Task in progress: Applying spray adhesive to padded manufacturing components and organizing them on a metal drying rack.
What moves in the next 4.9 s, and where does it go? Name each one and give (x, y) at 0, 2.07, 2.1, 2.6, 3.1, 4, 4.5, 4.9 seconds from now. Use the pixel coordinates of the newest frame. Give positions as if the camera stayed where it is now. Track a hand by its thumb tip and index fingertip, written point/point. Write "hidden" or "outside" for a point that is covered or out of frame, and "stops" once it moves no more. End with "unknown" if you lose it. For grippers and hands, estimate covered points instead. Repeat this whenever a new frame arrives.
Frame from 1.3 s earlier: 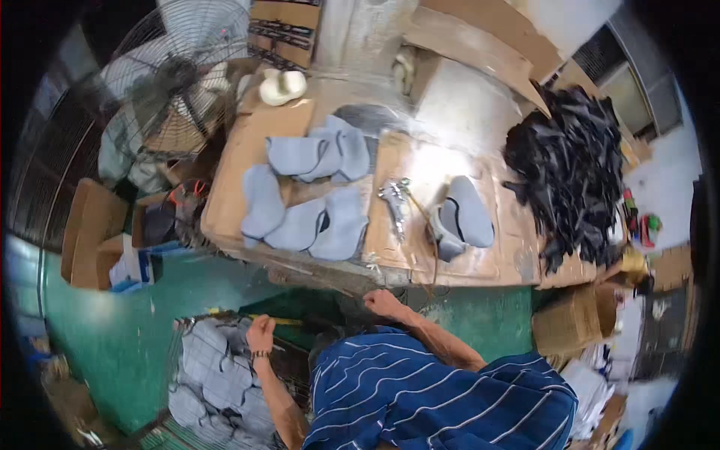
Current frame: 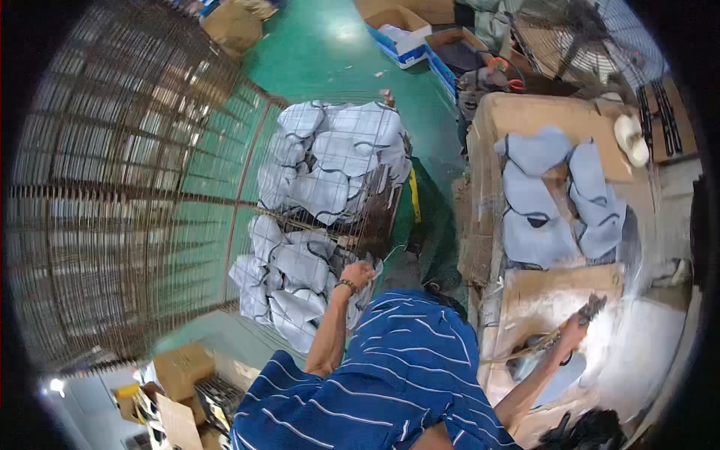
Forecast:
metal spray gun with green collar: (589, 309) outside outside outside outside outside outside outside
left hand: (375, 273)/(368, 268) (442, 285)/(445, 284) (443, 285)/(446, 284) (408, 254)/(410, 256) (433, 251)/(435, 249) (553, 382)/(564, 379) (559, 353)/(572, 346) (550, 361)/(566, 351)
right hand: (573, 314)/(576, 318) outside outside outside outside outside outside outside

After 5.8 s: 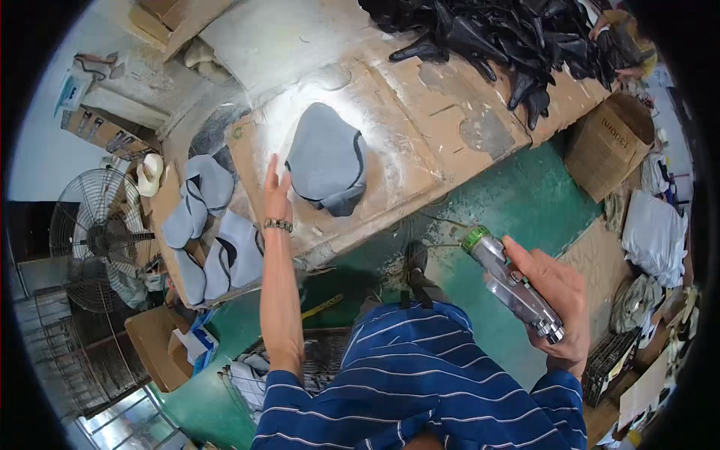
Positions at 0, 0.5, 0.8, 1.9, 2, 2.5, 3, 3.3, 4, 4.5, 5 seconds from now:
metal spray gun with green collar: (513, 286) (475, 283) (482, 323) (493, 358) (514, 335) (533, 326) (488, 375) (526, 330) (555, 267) (554, 270) (527, 265)
grey foam pad with black edging: (325, 152) (325, 152) (325, 152) (325, 152) (325, 152) (325, 152) (330, 148) (330, 144) (422, 56) (430, 104) (430, 104)
left hand: (291, 172)/(280, 156) (307, 274)/(306, 269) (335, 319)/(337, 315) (296, 250)/(293, 244) (293, 227)/(287, 218) (306, 189)/(298, 180) (303, 165)/(298, 161) (303, 164)/(297, 161) (411, 81)/(406, 75) (420, 185)/(419, 170) (338, 308)/(338, 304)
right hand: (513, 312)/(510, 238) (481, 306)/(462, 238) (477, 339)/(475, 274) (496, 353)/(484, 315) (504, 357)/(514, 285) (532, 358)/(534, 284) (488, 375)/(492, 332) (523, 341)/(523, 289) (550, 289)/(558, 235) (554, 294)/(554, 234) (526, 284)/(522, 221)

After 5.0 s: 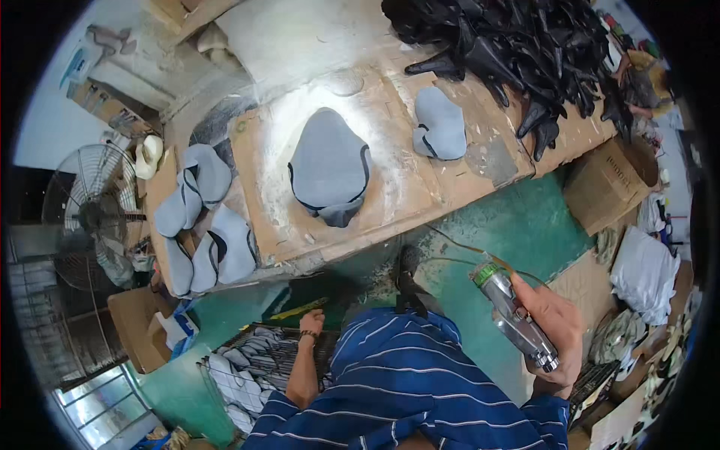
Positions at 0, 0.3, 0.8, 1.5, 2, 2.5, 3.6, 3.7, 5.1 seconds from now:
metal spray gun with green collar: (514, 316) (440, 348) (294, 411) outside (406, 445) (476, 395) (501, 339) (501, 340) (467, 392)
left hand: (321, 314)/(322, 310) (320, 313)/(318, 307) (304, 294)/(304, 288) (274, 248)/(276, 238) (309, 184)/(301, 170) (301, 185)/(295, 167) (283, 236)/(275, 220) (286, 243)/(279, 229) (289, 233)/(283, 220)
right hand: (510, 332)/(517, 276) (438, 359)/(441, 294) (309, 419)/(275, 377) outside/(322, 446) (410, 448)/(414, 421) (474, 402)/(491, 363) (485, 359)/(508, 296) (485, 360)/(509, 297) (457, 393)/(467, 358)

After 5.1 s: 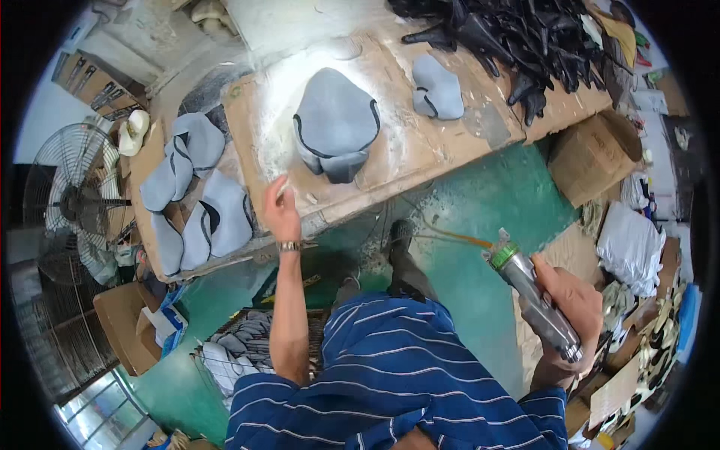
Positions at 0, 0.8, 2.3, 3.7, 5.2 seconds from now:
metal spray gun with green collar: (534, 301) (562, 269) (569, 245) (333, 406) (542, 284)
grey foam pad with black edging: (335, 114) (345, 107) (477, 110) stops
left hand: (292, 190)/(286, 176) (320, 114)/(315, 107) (340, 269)/(337, 264) (310, 274)/(308, 268) (299, 146)/(298, 131)
right hand: (518, 312)/(532, 257) (562, 287)/(558, 237) (569, 256)/(564, 213) (355, 411)/(309, 361) (545, 303)/(541, 247)

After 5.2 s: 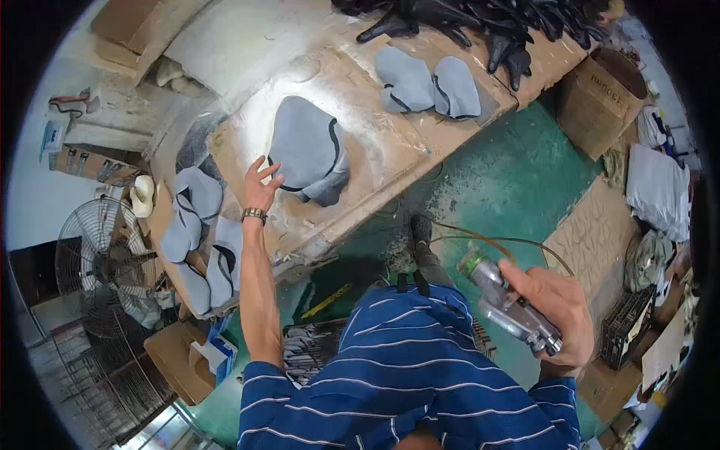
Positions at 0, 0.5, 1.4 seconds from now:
metal spray gun with green collar: (509, 304) (493, 296) (490, 304)
left hand: (282, 177)/(278, 163) (263, 198)/(249, 189) (286, 225)/(275, 215)
right hand: (513, 327)/(507, 258) (496, 306)/(479, 245) (480, 323)/(474, 260)

